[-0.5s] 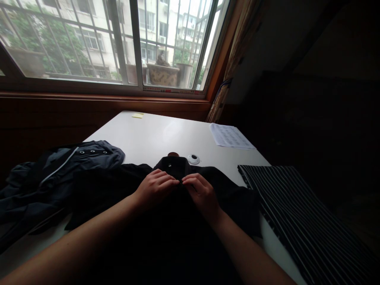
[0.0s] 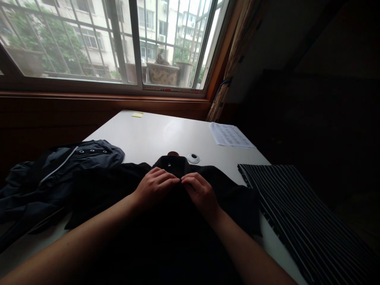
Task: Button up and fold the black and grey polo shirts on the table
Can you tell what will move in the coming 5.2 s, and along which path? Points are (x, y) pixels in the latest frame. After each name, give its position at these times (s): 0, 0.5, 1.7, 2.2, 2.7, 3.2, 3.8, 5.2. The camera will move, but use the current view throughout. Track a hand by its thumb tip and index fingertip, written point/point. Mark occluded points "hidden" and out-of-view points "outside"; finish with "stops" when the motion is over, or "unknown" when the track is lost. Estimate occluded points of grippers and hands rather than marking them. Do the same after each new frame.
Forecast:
left hand: (175, 185)/(180, 182) (175, 185)/(180, 182) (176, 185)/(179, 182) (178, 189)/(179, 184) (177, 186)/(177, 184) (175, 183)/(175, 182) (175, 183)/(176, 183) (175, 180)/(174, 177)
right hand: (186, 183)/(181, 185) (186, 184)/(181, 185) (183, 184)/(181, 182) (182, 185)/(182, 184) (181, 187)/(180, 185) (179, 187)/(178, 184) (179, 189)/(178, 187) (184, 183)/(178, 173)

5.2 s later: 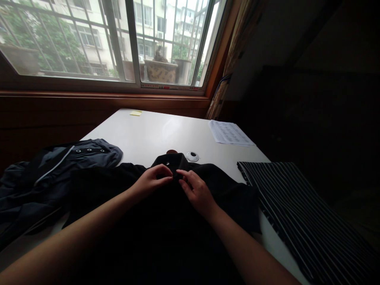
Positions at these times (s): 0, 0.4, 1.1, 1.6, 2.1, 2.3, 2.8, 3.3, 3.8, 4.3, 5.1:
right hand: (183, 182)/(176, 172) (181, 183)/(176, 172) (180, 186)/(176, 173) (180, 186)/(175, 174) (179, 187)/(174, 181) (179, 188)/(174, 183) (179, 188)/(175, 183) (180, 186)/(178, 179) (182, 186)/(180, 183) (183, 185)/(175, 181) (182, 186)/(174, 180)

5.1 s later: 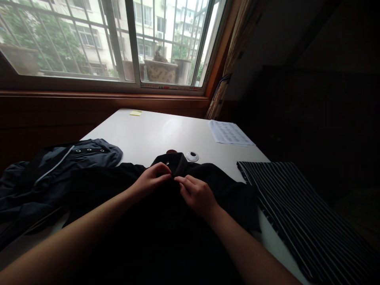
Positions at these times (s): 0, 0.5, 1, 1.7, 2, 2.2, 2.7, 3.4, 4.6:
black polo shirt: (169, 228) (169, 228) (168, 225) (166, 222) (166, 221) (166, 219) stops
left hand: (172, 175)/(171, 173) (171, 175)/(171, 174) (163, 171)/(169, 169) (148, 159)/(150, 155) (150, 151)/(151, 149) (148, 151)/(149, 150) (149, 156)/(151, 150) (157, 178)/(158, 167) (155, 166)/(154, 157)
right hand: (182, 186)/(174, 179) (183, 186)/(173, 177) (186, 181)/(181, 178) (184, 184)/(181, 175) (184, 186)/(181, 177) (184, 186)/(180, 176) (213, 180)/(211, 168) (190, 176)/(190, 166) (206, 192)/(202, 179)

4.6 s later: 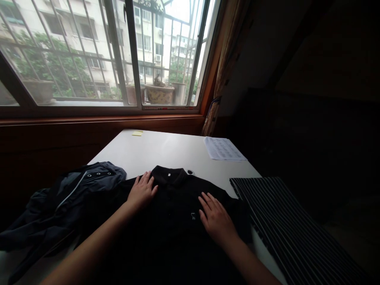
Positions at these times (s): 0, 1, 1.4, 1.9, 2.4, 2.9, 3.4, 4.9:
left hand: (156, 186)/(154, 178) (171, 207)/(175, 191) (171, 207)/(175, 191) (170, 207)/(175, 192) (172, 173)/(178, 169) (180, 168)/(182, 169) (179, 167)/(180, 169) (144, 202)/(146, 187)
right hand: (202, 211)/(198, 197) (215, 216)/(217, 199) (184, 192)/(185, 182) unknown

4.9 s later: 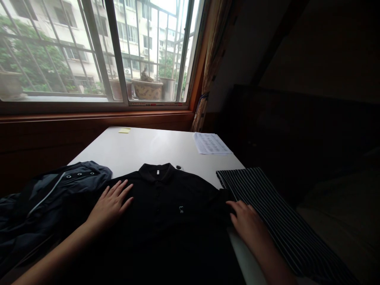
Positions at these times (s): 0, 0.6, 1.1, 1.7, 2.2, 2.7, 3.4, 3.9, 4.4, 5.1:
black polo shirt: (156, 234) (157, 231) (158, 229) (160, 222) (162, 219) (163, 226) stops
left hand: (131, 199)/(134, 185) (138, 183)/(139, 174) (140, 174)/(141, 167) (142, 164)/(141, 164) (144, 161)/(145, 160) (144, 199)/(145, 185) (139, 203)/(141, 190) stops
right hand: (233, 212)/(225, 203) (170, 182)/(170, 176) (180, 171)/(182, 168) (184, 166)/(186, 165) (186, 164)/(186, 162) (188, 191)/(186, 181) (191, 197)/(187, 189) stops

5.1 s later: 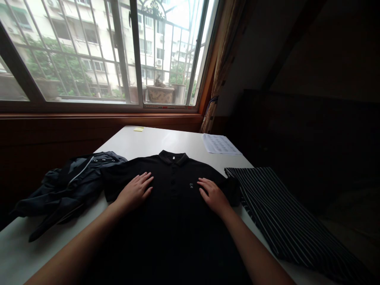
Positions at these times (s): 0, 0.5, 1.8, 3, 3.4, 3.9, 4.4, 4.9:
right hand: (201, 189)/(196, 183) (201, 188)/(196, 183) (201, 189)/(196, 183) (201, 188)/(196, 184) (201, 189)/(196, 183) (201, 189)/(196, 183) (204, 189)/(201, 182) (226, 188)/(229, 189)

